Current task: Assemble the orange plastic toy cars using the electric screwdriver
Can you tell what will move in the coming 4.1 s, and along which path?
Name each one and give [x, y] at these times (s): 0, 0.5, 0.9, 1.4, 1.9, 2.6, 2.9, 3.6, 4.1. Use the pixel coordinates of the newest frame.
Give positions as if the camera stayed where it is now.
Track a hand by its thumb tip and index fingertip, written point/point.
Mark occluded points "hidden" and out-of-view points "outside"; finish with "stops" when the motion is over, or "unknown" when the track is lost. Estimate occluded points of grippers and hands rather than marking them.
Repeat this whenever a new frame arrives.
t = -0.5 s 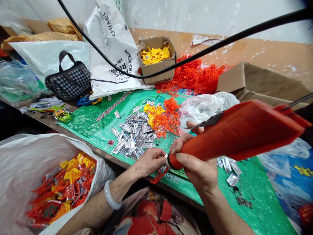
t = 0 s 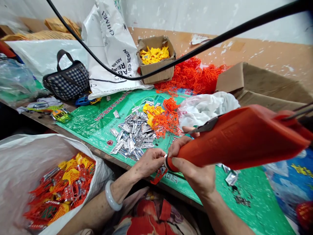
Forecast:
red electric screwdriver: hidden hidden hidden [283, 127] [282, 118] outside stops
orange toy car frame: [159, 173] [160, 173] [161, 171] [162, 167] [164, 163] [157, 171] [155, 171] [157, 161] [156, 146]
yellow toy car hood: hidden hidden hidden hidden hidden hidden [153, 123] [150, 121] [173, 135]
left hand: [172, 162]/[169, 165] [172, 158]/[169, 164] [171, 159]/[166, 163] [166, 158]/[162, 160] [163, 155]/[165, 148] [162, 161]/[165, 157] [160, 159]/[163, 156] [159, 158]/[160, 147] [160, 152]/[164, 138]
right hand: [170, 157]/[177, 156] [169, 160]/[177, 150] [182, 155]/[191, 146] [214, 136]/[218, 138] [223, 129]/[247, 124] [151, 119]/[147, 119] [155, 129]/[157, 127] [149, 123]/[151, 119] [170, 148]/[171, 126]

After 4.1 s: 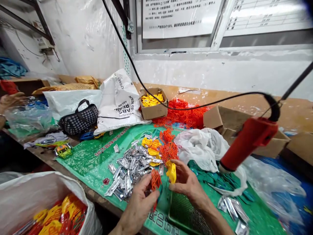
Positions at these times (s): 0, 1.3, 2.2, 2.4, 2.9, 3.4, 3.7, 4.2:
orange toy car frame: [156, 185] [163, 186] [165, 186] [165, 187] [168, 207] [166, 226] [165, 227] [166, 229]
yellow toy car hood: [171, 172] [182, 196] [182, 197] [181, 198] [170, 192] [168, 195] [170, 198] [171, 196]
left hand: [160, 191]/[163, 175] [170, 204]/[183, 188] [170, 204]/[184, 184] [170, 207]/[185, 188] [171, 214]/[176, 214] [168, 220]/[175, 212] [169, 224]/[176, 217] [171, 203]/[171, 206]
right hand: [169, 186]/[169, 162] [176, 215]/[182, 184] [176, 216]/[184, 186] [177, 217]/[184, 187] [172, 196]/[169, 181] [168, 193]/[164, 185] [169, 193]/[163, 189] [170, 194]/[165, 188]

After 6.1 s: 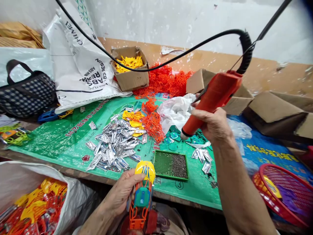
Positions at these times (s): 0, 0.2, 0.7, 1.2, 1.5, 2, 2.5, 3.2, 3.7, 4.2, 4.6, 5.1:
red electric screwdriver: [211, 102] [193, 120] [183, 128] [179, 128] [179, 129] [188, 128] [195, 135] [201, 140] [206, 140] [214, 141] [220, 144] [220, 146]
orange toy car frame: [141, 199] [144, 201] [145, 203] [145, 202] [146, 203] [146, 203] [146, 204] [144, 201] [146, 198] stops
left hand: [148, 175]/[149, 177] [150, 176]/[152, 178] [152, 179]/[154, 179] [150, 179]/[153, 179] [152, 178]/[154, 180] [152, 179]/[153, 180] [152, 180]/[154, 181] [142, 175]/[149, 169] [144, 171]/[152, 167] stops
right hand: [190, 111]/[196, 102] [172, 128]/[177, 117] [165, 136]/[168, 136] [163, 136]/[167, 135] [163, 137]/[166, 137] [169, 135]/[173, 134] [174, 144]/[179, 128] [176, 148]/[181, 128] [175, 150]/[177, 141] [174, 151]/[178, 149] [176, 153]/[180, 150] [175, 155]/[180, 153]

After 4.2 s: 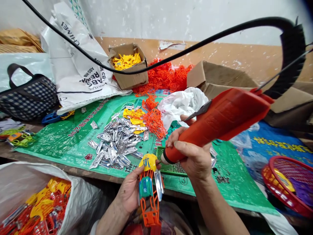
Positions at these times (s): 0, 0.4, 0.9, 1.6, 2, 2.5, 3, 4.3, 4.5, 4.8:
red electric screwdriver: [215, 123] [221, 124] [221, 126] [223, 127] [241, 125] [226, 131] [215, 131] [198, 126] [194, 125] [193, 126]
orange toy car frame: [149, 193] [149, 191] [150, 193] [152, 192] [154, 194] [156, 198] [156, 199] [151, 202] stops
yellow toy car hood: [149, 162] [149, 162] [149, 162] [150, 162] [151, 167] [153, 171] [154, 172] [151, 174] stops
left hand: [149, 166]/[155, 163] [148, 166]/[152, 165] [149, 167]/[154, 163] [150, 166]/[155, 163] [155, 171]/[157, 167] [159, 175]/[160, 174] [159, 175]/[161, 175] [155, 177]/[157, 178] stops
right hand: [174, 144]/[179, 141] [176, 145]/[180, 142] [176, 147]/[180, 145] [176, 148]/[181, 147] [190, 142]/[200, 128] [169, 151]/[177, 151] [163, 151]/[168, 153] [170, 135]/[174, 138] [170, 134]/[173, 135] [168, 135]/[171, 135]

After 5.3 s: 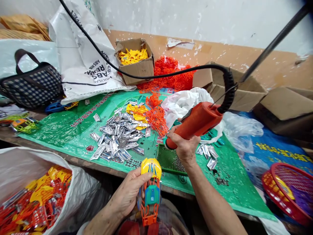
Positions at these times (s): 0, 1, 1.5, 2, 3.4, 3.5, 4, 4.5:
red electric screwdriver: [195, 124] [196, 123] [198, 123] [234, 143] [226, 145] [226, 145] [226, 149] [229, 121]
orange toy car frame: [151, 196] [151, 196] [151, 195] [151, 194] [153, 193] [152, 193] [151, 196] [146, 200]
right hand: [170, 133]/[173, 134] [171, 131]/[173, 132] [171, 131]/[174, 131] [185, 156]/[195, 139] [170, 160]/[172, 156] [170, 160]/[173, 157] [167, 161]/[173, 155] [187, 133]/[193, 133]

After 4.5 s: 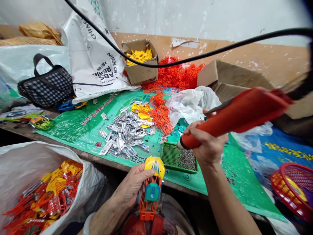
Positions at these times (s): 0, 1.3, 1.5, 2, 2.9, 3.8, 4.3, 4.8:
red electric screwdriver: [234, 116] [203, 119] [203, 119] [208, 118] [222, 134] [223, 139] stops
orange toy car frame: [151, 193] [153, 199] [153, 199] [152, 197] [153, 197] stops
yellow toy car hood: [155, 166] [158, 173] [158, 173] [156, 170] [157, 169] [157, 170] stops
left hand: [159, 171]/[160, 173] [161, 178]/[163, 180] [161, 178]/[163, 178] [160, 176]/[161, 171] [162, 172]/[160, 171] [163, 173]/[158, 175] [163, 174]/[159, 176] [161, 178]/[165, 166]
right hand: [191, 129]/[198, 129] [177, 126]/[179, 127] [176, 128]/[179, 128] [179, 127]/[182, 128] [180, 155]/[189, 124] [181, 160]/[192, 133] [179, 159]/[189, 125] [181, 160]/[192, 132]

